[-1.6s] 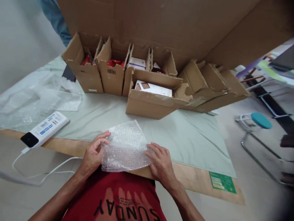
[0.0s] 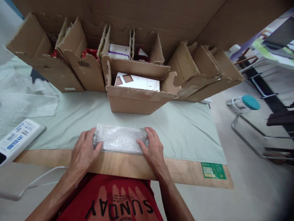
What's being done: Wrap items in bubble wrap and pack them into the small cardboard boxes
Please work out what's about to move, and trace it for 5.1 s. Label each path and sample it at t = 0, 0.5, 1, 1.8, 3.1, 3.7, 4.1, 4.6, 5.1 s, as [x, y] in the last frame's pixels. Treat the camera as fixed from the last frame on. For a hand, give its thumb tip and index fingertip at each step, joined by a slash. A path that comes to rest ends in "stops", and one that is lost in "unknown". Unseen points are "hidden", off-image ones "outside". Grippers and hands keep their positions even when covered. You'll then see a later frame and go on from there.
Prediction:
bubble wrap sheet: [121, 139] [126, 144] [129, 149] [128, 146] [130, 137] [131, 137] [129, 137] [133, 144] [142, 147]
left hand: [98, 140]/[95, 129] [104, 131]/[104, 119] [115, 137]/[122, 128] [123, 167]/[128, 166] [121, 145]/[122, 138] [124, 136]/[124, 130] [123, 137]/[117, 128] [128, 144]/[132, 125] [138, 155]/[141, 144]
right hand: [139, 138]/[142, 128] [141, 156]/[141, 152] [139, 162]/[140, 171] [139, 176]/[138, 156] [134, 156]/[127, 150] [137, 141]/[137, 131] [137, 137]/[138, 129] [138, 146]/[143, 127] [147, 148]/[150, 144]

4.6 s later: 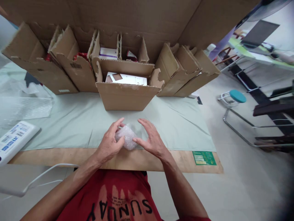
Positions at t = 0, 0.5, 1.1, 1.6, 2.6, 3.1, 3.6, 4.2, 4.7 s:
bubble wrap sheet: [127, 136] [134, 137] [165, 117] [185, 72] [143, 80] [141, 82] [143, 81] [154, 101] [171, 95]
small cardboard box with white carton: [128, 88] [128, 88] [128, 88] [128, 88] [128, 88] [128, 88] [128, 88] [131, 102] [144, 100]
left hand: [122, 137]/[124, 119] [131, 144]/[133, 136] [138, 93]/[143, 86] [143, 83]/[147, 88] [130, 82]/[135, 83] [128, 68]/[134, 72] [98, 80]/[82, 62] [98, 100]/[97, 89] [103, 105]/[103, 86]
right hand: [132, 138]/[135, 121] [138, 136]/[141, 134] [173, 114]/[169, 112] [192, 72]/[187, 74] [141, 77]/[145, 74] [141, 83]/[141, 79] [161, 65]/[159, 68] [150, 117]/[148, 107] [160, 113]/[160, 102]

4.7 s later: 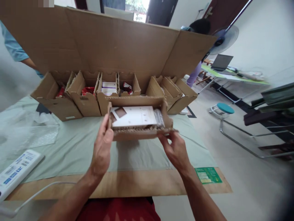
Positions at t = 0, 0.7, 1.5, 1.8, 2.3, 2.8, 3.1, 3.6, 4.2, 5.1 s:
bubble wrap sheet: [158, 117] [163, 152] [175, 132] [171, 127] hidden hidden hidden hidden hidden hidden
small cardboard box with white carton: [138, 123] [147, 145] [160, 125] [161, 116] [152, 104] [149, 95] [145, 91] stops
small cardboard box with snack pouches: [129, 86] [129, 86] [129, 86] [129, 86] [129, 86] [129, 86] [129, 86] [129, 86] [130, 108] [131, 128]
left hand: [106, 130]/[105, 114] [115, 129]/[119, 122] [132, 132]/[128, 125] [136, 142]/[132, 132] [137, 143]/[133, 133] [137, 143]/[134, 134] [137, 143]/[134, 134] [137, 143]/[134, 133] [120, 144]/[115, 130] [112, 148]/[104, 137]
right hand: [153, 132]/[151, 123] [160, 171]/[178, 146] [164, 143]/[190, 130] [157, 134]/[186, 125] [145, 124]/[160, 115] [145, 116]/[145, 109] [144, 110]/[144, 105] [139, 107]/[139, 102] [139, 117]/[137, 117] [149, 146]/[148, 139]

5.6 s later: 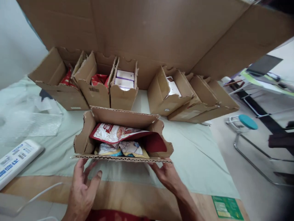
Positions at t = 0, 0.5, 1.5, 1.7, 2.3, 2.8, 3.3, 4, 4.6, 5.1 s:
small cardboard box with snack pouches: [125, 140] [129, 138] [148, 117] stops
bubble wrap sheet: [45, 125] [45, 125] [45, 125] [45, 125] [44, 126] [116, 155] [134, 164] [136, 177] [130, 173] [129, 169]
left hand: [99, 170]/[88, 158] [103, 157]/[98, 149] unknown

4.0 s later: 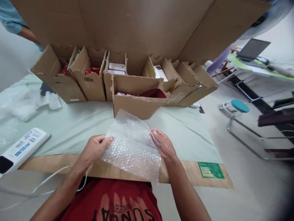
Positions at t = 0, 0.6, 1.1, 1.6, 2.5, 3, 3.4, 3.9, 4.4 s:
bubble wrap sheet: [132, 147] [128, 148] [127, 144] [127, 144] [127, 144] [127, 144] [127, 144] [127, 144] [127, 142]
left hand: [112, 137]/[103, 147] [107, 147]/[103, 155] unknown
right hand: [154, 130]/[152, 132] [150, 134]/[149, 125] [153, 120]/[157, 111] [150, 119]/[153, 109] [149, 118]/[150, 112] [148, 117]/[149, 112] [148, 117]/[150, 112] [147, 116]/[148, 112] [129, 146]/[128, 134]

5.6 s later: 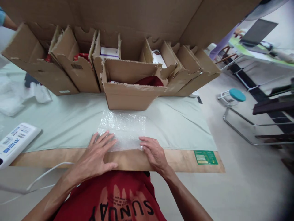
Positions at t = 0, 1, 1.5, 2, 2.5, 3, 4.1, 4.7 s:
bubble wrap sheet: [123, 131] [127, 133] [126, 134] [124, 133] [124, 132] [123, 133] [128, 140] [122, 140]
left hand: [113, 158]/[117, 141] [107, 133]/[107, 127] [106, 134]/[103, 134] [107, 134]/[105, 137] [105, 128]/[101, 123] [113, 138]/[118, 134] [109, 135]/[120, 134] [117, 164]/[125, 155]
right hand: [143, 145]/[137, 144] [145, 138]/[146, 132] [143, 131]/[144, 131] [145, 131]/[144, 128] [143, 130]/[145, 122] [135, 140]/[133, 140] [140, 151]/[141, 138] [134, 158]/[132, 156]

